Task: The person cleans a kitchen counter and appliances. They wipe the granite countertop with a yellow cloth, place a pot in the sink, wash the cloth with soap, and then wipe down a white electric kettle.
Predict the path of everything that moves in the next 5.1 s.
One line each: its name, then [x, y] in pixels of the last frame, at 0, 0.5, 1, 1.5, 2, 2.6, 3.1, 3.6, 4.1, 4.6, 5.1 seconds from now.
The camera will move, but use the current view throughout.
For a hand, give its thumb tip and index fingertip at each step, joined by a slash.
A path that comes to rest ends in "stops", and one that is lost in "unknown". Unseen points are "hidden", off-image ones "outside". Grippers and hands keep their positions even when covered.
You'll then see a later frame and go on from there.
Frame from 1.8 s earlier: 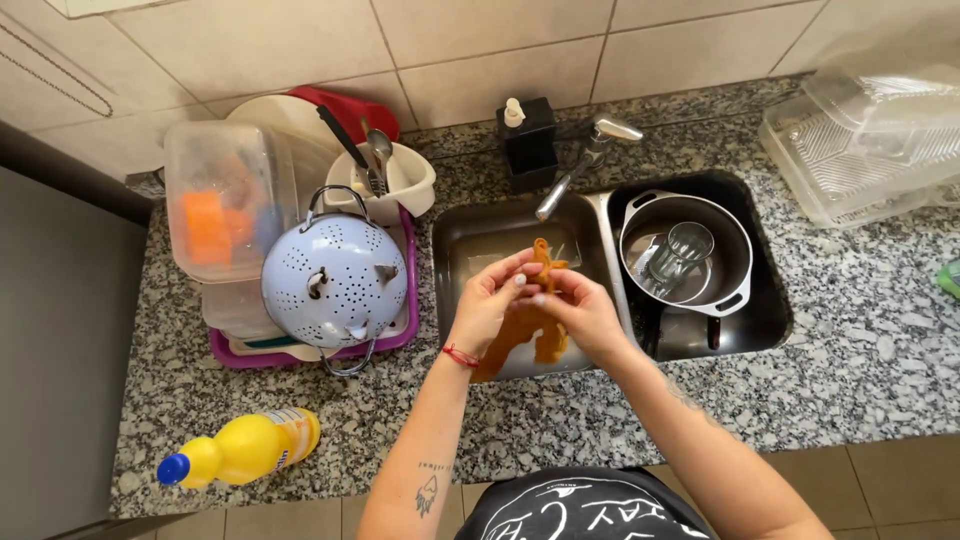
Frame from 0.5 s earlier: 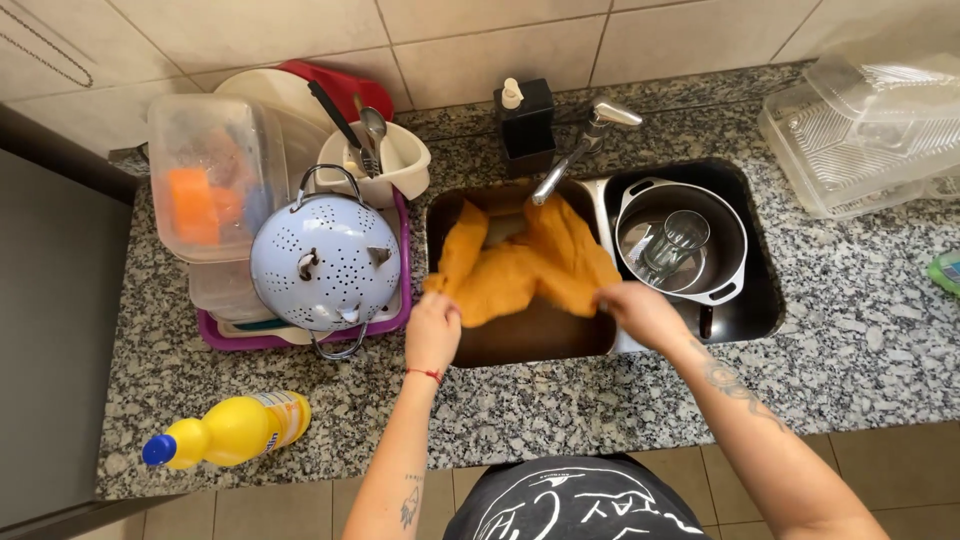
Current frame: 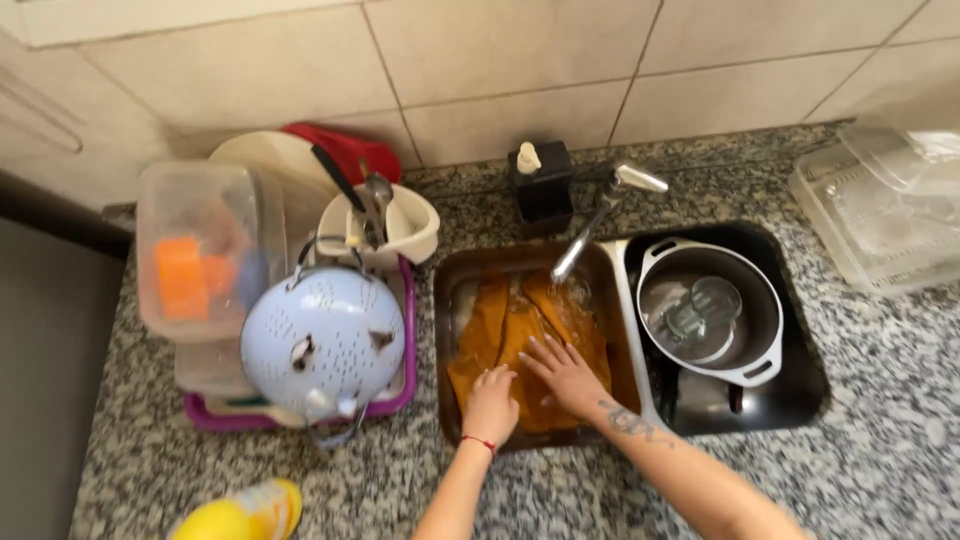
orange-yellow cleaning cloth: [525, 337] [522, 343] [530, 353] [540, 378] [526, 357] [546, 373] [546, 344] [549, 333] [552, 323] [614, 209] [542, 191]
left hand: [510, 395]/[513, 372] [518, 331]/[506, 298] [522, 420]/[534, 371] [538, 413]/[519, 373] [505, 393]/[516, 357] [542, 380]/[534, 359] [546, 317]/[544, 315] [561, 301]/[551, 315] [536, 298]/[533, 311] [499, 217]/[512, 173] [508, 165]/[529, 153]
right hand: [543, 400]/[525, 357] [529, 332]/[530, 300] [566, 409]/[549, 365] [554, 413]/[554, 376] [565, 416]/[554, 380] [560, 335]/[561, 356] [529, 341]/[556, 326] [535, 347]/[540, 339] [553, 347]/[557, 313] [630, 200]/[639, 197] [553, 172]/[563, 171]

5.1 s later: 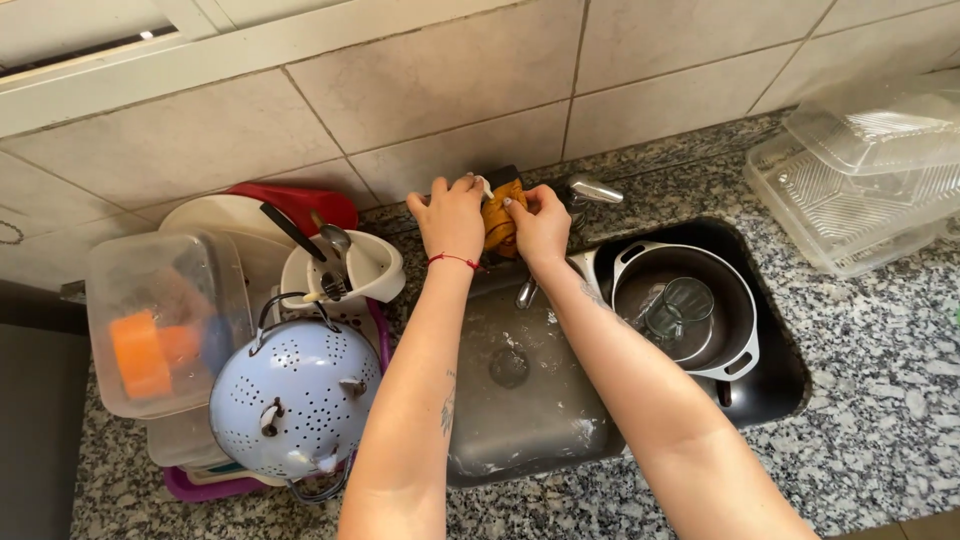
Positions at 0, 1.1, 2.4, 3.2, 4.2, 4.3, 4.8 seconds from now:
orange-yellow cleaning cloth: [501, 219] [453, 355] [514, 395] [513, 375] [502, 367] [532, 361] [531, 366]
left hand: [463, 199]/[482, 184] [422, 357]/[429, 347] [511, 364]/[501, 361] [493, 435]/[492, 416] [491, 356]/[509, 354] [512, 350]/[521, 352] [509, 341]/[519, 347]
right hand: [508, 200]/[519, 197] [436, 364]/[446, 309] [532, 405]/[524, 357] [530, 405]/[522, 381] [513, 367]/[516, 367] [531, 338]/[532, 347] [523, 335]/[524, 349]

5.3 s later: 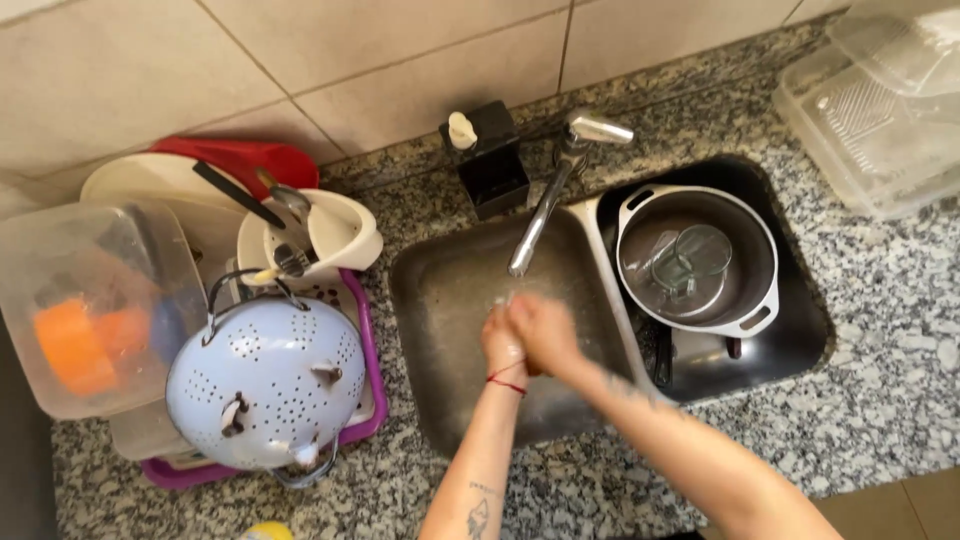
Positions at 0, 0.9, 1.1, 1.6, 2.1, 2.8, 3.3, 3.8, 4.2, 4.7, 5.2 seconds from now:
orange-yellow cleaning cloth: [525, 333] [523, 347] [524, 322] [519, 330] [517, 314] [532, 310] [503, 307] [496, 322] [507, 335] [527, 370] [509, 329]
left hand: [515, 298]/[527, 307] [498, 306]/[480, 295] [479, 311]/[459, 276] [490, 358]/[491, 360] [520, 323]/[510, 309] [462, 334]/[474, 308] [435, 280]/[427, 260] [481, 333]/[475, 287] [539, 378]/[539, 361] [528, 372]/[526, 361] [486, 312]/[484, 296]
right hand: [514, 309]/[513, 320] [554, 318]/[562, 322] [560, 326]/[559, 285] [538, 367]/[534, 353] [539, 302]/[528, 296] [594, 270]/[589, 262] [569, 252]/[571, 235] [525, 339]/[521, 314] [539, 331]/[542, 305] [533, 327]/[530, 357] [499, 329]/[499, 313]

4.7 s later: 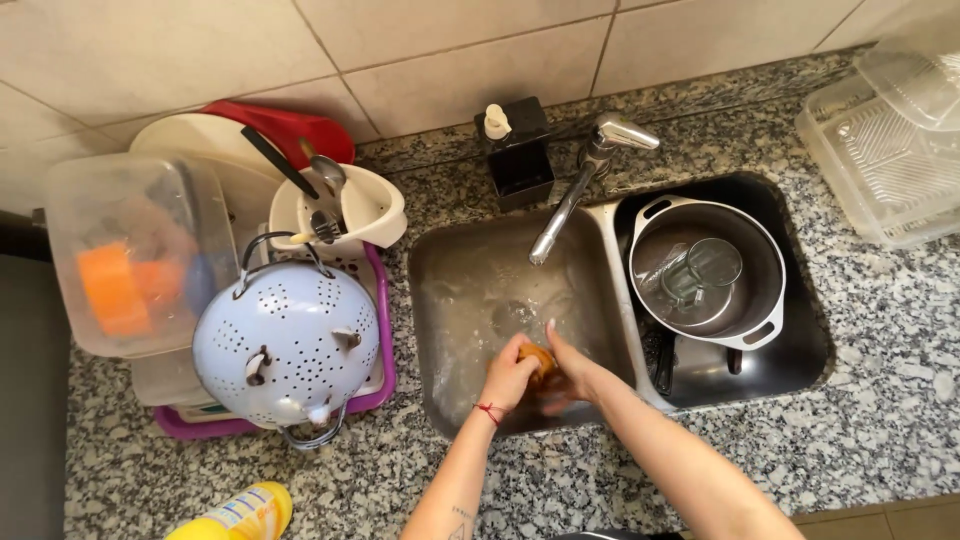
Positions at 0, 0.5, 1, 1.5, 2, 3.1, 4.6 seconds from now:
orange-yellow cleaning cloth: [537, 361] [526, 317] [538, 289] [540, 302] [542, 315] [520, 340] [518, 316]
left hand: [538, 363]/[537, 353] [507, 297]/[506, 283] [569, 295]/[551, 289] [546, 287]/[543, 299] [528, 320]/[525, 307] [487, 314]/[497, 325] [504, 344]/[488, 300]
right hand: [547, 319]/[539, 350] [516, 317]/[516, 303] [522, 345]/[525, 324] [540, 321]/[545, 317] [551, 304]/[551, 291] [581, 320]/[567, 310] [541, 358]/[544, 324]

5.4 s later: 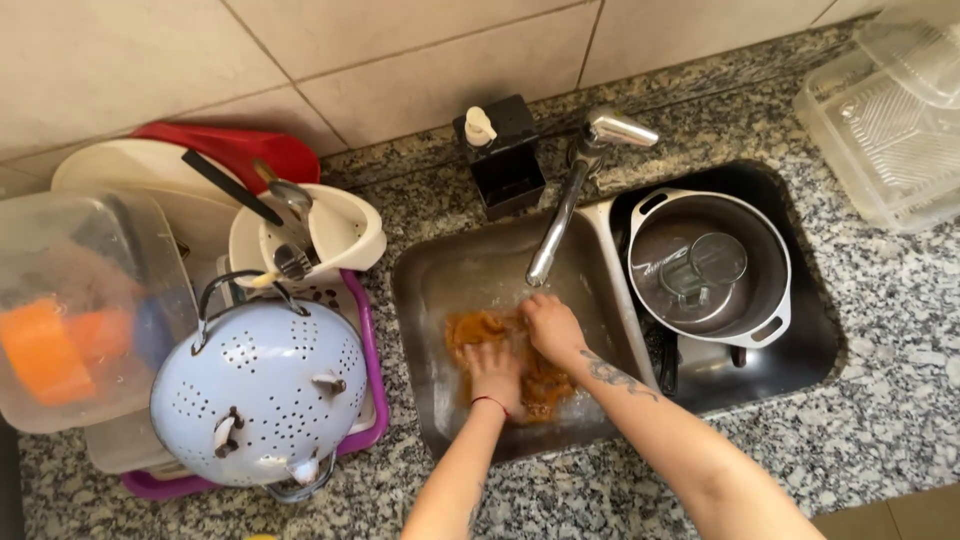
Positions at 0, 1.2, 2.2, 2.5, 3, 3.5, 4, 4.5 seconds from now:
orange-yellow cleaning cloth: [513, 360] [535, 403] [569, 338] [601, 336] [526, 351] [567, 386] hidden hidden
left hand: [523, 413]/[519, 359] [515, 373]/[513, 370] [598, 393]/[580, 353] [538, 357]/[538, 317] [507, 360]/[484, 324] [514, 367]/[551, 354] [542, 333]/[530, 328] [588, 403]/[586, 396]
right hand: [523, 327]/[528, 318] [571, 352]/[548, 349] [589, 346]/[600, 303] [670, 347]/[682, 298] [536, 373]/[532, 363] [522, 411]/[530, 388] [549, 320]/[553, 298] [559, 344]/[553, 350]

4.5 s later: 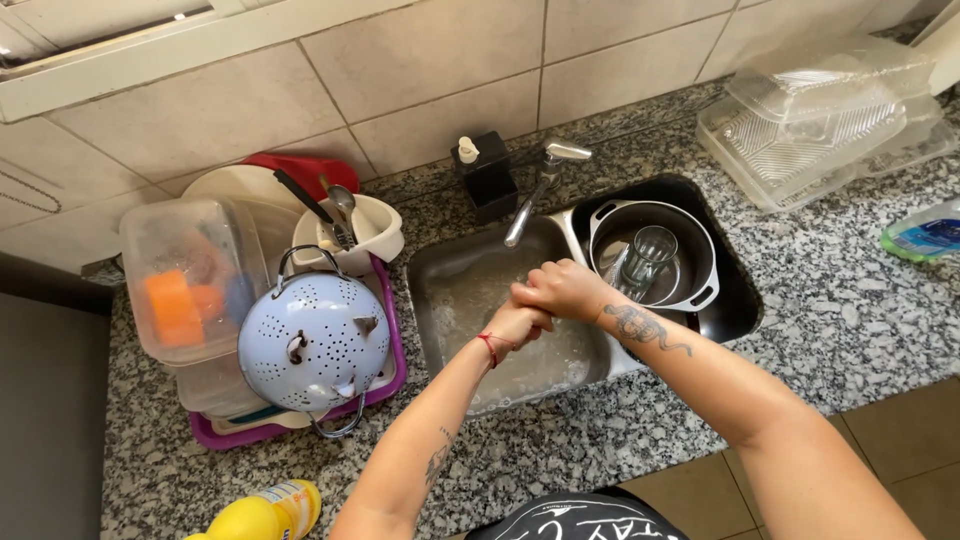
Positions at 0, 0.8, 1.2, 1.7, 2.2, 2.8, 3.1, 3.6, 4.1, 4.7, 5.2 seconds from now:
orange-yellow cleaning cloth: hidden hidden hidden hidden hidden [524, 291] [564, 298] outside outside outside outside
left hand: [551, 323]/[550, 319] [525, 284]/[524, 286] [526, 273]/[517, 275] [534, 281]/[527, 284] [534, 284]/[529, 285] [544, 316]/[537, 306] [579, 324]/[551, 308] [830, 391]/[822, 349] outside outside outside
right hand: [528, 285]/[524, 291] [515, 321]/[527, 318] [532, 258]/[534, 253] [525, 248]/[530, 247] [522, 254]/[526, 252] [531, 269]/[527, 265] [595, 305]/[573, 267] outside outside outside outside

